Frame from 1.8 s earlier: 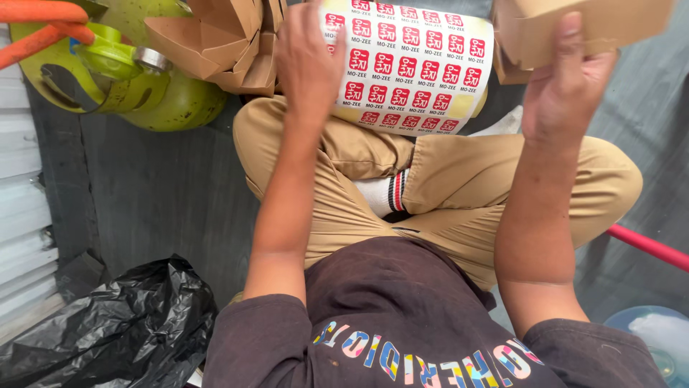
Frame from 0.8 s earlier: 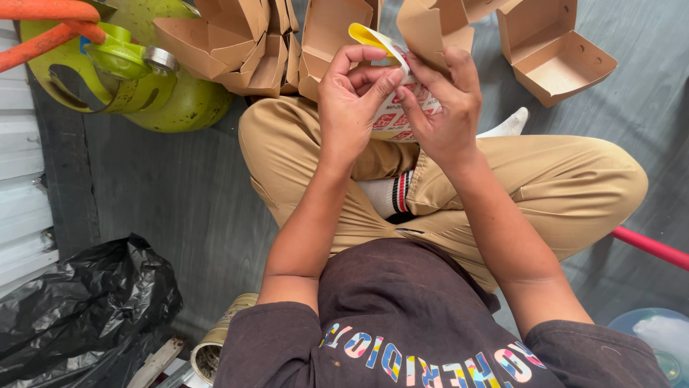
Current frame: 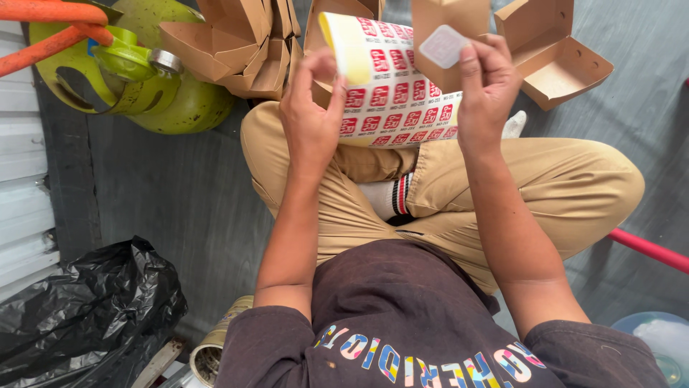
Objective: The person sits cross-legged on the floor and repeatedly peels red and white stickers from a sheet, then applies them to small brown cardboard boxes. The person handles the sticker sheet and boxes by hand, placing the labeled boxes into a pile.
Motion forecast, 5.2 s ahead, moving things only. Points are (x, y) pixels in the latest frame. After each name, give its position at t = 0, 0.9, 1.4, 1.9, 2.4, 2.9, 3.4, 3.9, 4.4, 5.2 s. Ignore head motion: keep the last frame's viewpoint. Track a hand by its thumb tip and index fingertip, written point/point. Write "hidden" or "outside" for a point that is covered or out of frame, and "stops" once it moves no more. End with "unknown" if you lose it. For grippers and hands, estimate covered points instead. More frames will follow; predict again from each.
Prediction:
sheet of red and white stickers: (390, 84) (368, 116) (368, 116) (368, 116) (368, 116) (368, 116) (368, 116) (368, 116) (368, 116) (360, 86)
brown cardboard clamshell box: (450, 38) (434, 49) (455, 43) (474, 43) (478, 46) (479, 47) (472, 48) (483, 37) (545, 22) (459, 33)
red and white MO-ZEE sticker: (444, 46) (465, 68) (475, 73) (444, 53) (453, 57) (452, 55) (439, 68) (476, 43) (510, 9) hidden
left hand: (345, 74)/(329, 50) (440, 71)/(472, 50) (462, 75)/(455, 56) (458, 50)/(421, 37) (467, 47)/(434, 39) (465, 48)/(430, 41) (467, 64)/(408, 52) (521, 176)/(515, 65) (500, 172)/(495, 69) (357, 79)/(355, 79)
right hand: (463, 51)/(453, 47) (495, 63)/(479, 50) (531, 81)/(494, 42) (499, 70)/(490, 30) (494, 77)/(496, 35) (491, 82)/(492, 40) (478, 96)/(499, 52) (518, 88)/(512, 72) (566, 59)/(577, 24) (385, 90)/(396, 56)

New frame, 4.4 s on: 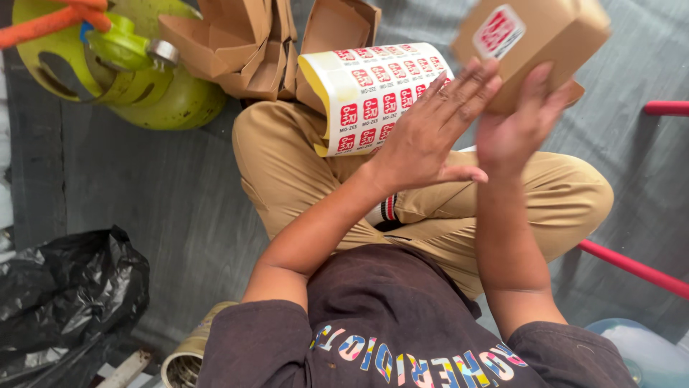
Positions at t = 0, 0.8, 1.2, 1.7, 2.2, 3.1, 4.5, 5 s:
sheet of red and white stickers: (375, 95) (368, 92) (382, 79) (388, 81) (397, 87) (381, 94) (373, 93) (368, 101)
brown cardboard clamshell box: (530, 45) (451, 48) stops
left hand: (491, 179)/(488, 82) (356, 88)/(353, 89) (375, 102)/(377, 101) (388, 109)/(380, 104) (385, 95)/(374, 88) (374, 94)/(364, 100) (368, 113)/(355, 125) (368, 112)/(351, 119)
right hand: (548, 79)/(557, 49) (381, 101)/(393, 70) (378, 108)/(389, 76) (383, 105)/(389, 96) (386, 100)/(390, 75) (372, 108)/(377, 92) (363, 120)/(372, 119) (362, 123)/(369, 119)

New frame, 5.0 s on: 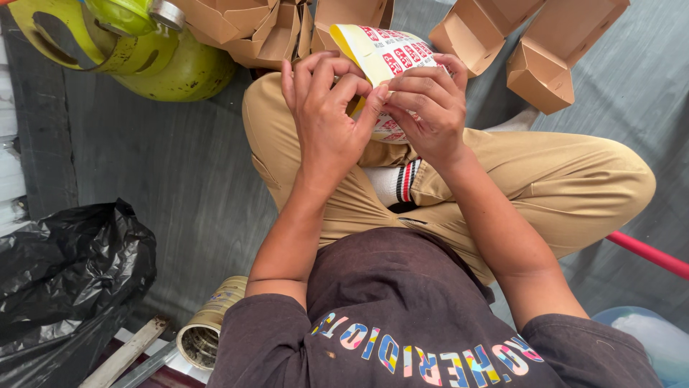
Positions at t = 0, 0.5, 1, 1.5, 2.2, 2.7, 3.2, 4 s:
sheet of red and white stickers: (388, 78) (384, 84) (375, 90) (371, 94) (382, 90) (380, 87) (416, 106) (416, 106)
brown cardboard clamshell box: (350, 16) (350, 16) (350, 16) (350, 16) (350, 16) outside outside (550, 11)
red and white MO-ZEE sticker: hidden hidden (357, 113) (412, 122) hidden hidden outside (476, 57)
left hand: (387, 90)/(368, 97) (375, 113)/(355, 110) (343, 126)/(331, 136) (330, 117)/(317, 128) (353, 97)/(339, 96) (327, 79)/(301, 53) (423, 86)/(294, 1) (468, 59)/(457, 59)
right hand: (379, 101)/(386, 97) (375, 104)/(387, 96) (356, 117)/(355, 108) (389, 126)/(392, 118) (408, 2)/outside outside (495, 44)/(539, 38) (559, 65)/(548, 30)

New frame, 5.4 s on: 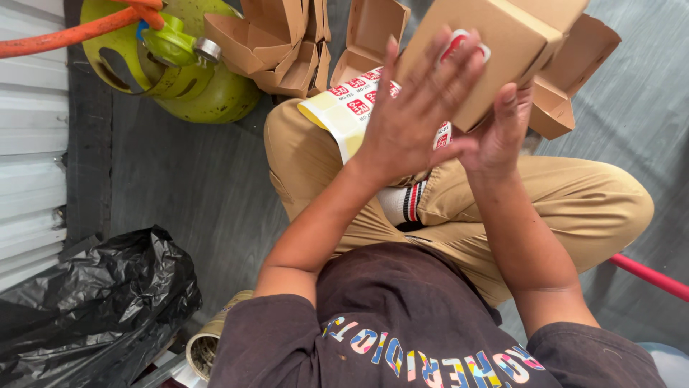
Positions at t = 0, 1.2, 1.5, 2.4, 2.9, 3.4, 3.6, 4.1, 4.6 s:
sheet of red and white stickers: (366, 116) (369, 125) (367, 119) (388, 124) (393, 133) (399, 146) (397, 149) (395, 132) (407, 143)
brown cardboard clamshell box: (490, 54) (454, 38) (458, 37) (486, 64) stops
red and white MO-ZEE sticker: (463, 50) (431, 35) hidden hidden hidden hidden hidden hidden hidden
red and white MO-ZEE sticker: hidden hidden hidden hidden (379, 127) (392, 134) (389, 136) (405, 124) (384, 151)
left hand: (477, 145)/(472, 60) (412, 128)/(398, 84) (367, 127)/(332, 81) (353, 129)/(364, 124) (370, 138)/(360, 140) (379, 147)/(373, 139) (380, 155)/(375, 142) (360, 160)/(331, 116) (380, 160)/(370, 161)
right hand: (510, 93)/(508, 50) (443, 30)/(469, 6) (396, 59)/(399, 31) (374, 140)/(367, 107) (377, 154)/(380, 128) (386, 147)/(386, 129) (390, 143)/(389, 136) (408, 120)/(416, 121) (390, 153)/(410, 157)

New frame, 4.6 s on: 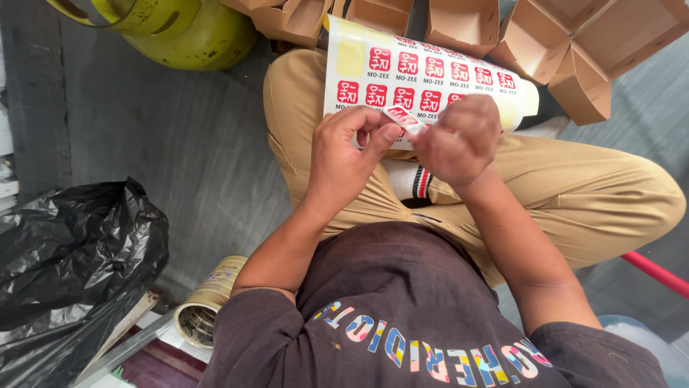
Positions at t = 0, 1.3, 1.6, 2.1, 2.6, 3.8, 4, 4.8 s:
brown cardboard clamshell box: (463, 24) hidden (457, 24) (553, 53) (576, 59) (606, 62) (600, 66) (643, 69)
red and white MO-ZEE sticker: (405, 120) (329, 35) outside outside (516, 89) (546, 50) (530, 59) (538, 70)
left hand: (400, 130)/(386, 129) (353, 88)/(323, 66) (411, 78)/(333, 4) (465, 97)/(404, 7) (508, 82)/(479, 85) (536, 149)/(554, 52) (518, 180)/(541, 84) (545, 161)/(543, 46)
right hand: (410, 122)/(433, 129) outside (469, 25)/outside (559, 94)/(540, 36) (563, 90)/(567, 36) (585, 87)/(584, 30) (593, 83)/(594, 30) (582, 99)/(591, 38)

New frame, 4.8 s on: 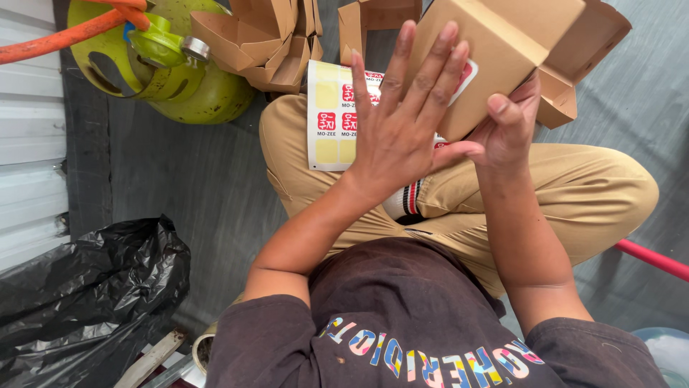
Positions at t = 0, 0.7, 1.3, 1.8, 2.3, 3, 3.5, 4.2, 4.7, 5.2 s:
brown cardboard clamshell box: (490, 59) (476, 69) (494, 44) (506, 4) (506, 4) (506, 4) (506, 4) (506, 4) (506, 4) hidden
brown cardboard clamshell box: hidden hidden hidden hidden hidden (484, 68) (471, 41) (450, 51) (496, 23) hidden
brown cardboard clamshell box: (245, 30) (245, 30) (245, 30) (245, 30) (245, 30) (245, 30) (245, 30) outside (417, 26) (491, 42)
red and white MO-ZEE sticker: (456, 78) (463, 92) hidden hidden hidden hidden hidden hidden hidden hidden
left hand: (483, 153)/(457, 58) (452, 139)/(419, 69) (413, 69)/(404, 29) unknown
right hand: (500, 95)/(497, 46) (530, 81)/(510, 38) (559, 36)/(529, 19) (551, 48)/(524, 39) (533, 46)/(523, 26) (511, 87)/outside (447, 88)/(465, 60) (437, 67)/(461, 18) (488, 91)/(459, 26) (475, 83)/(509, 39)

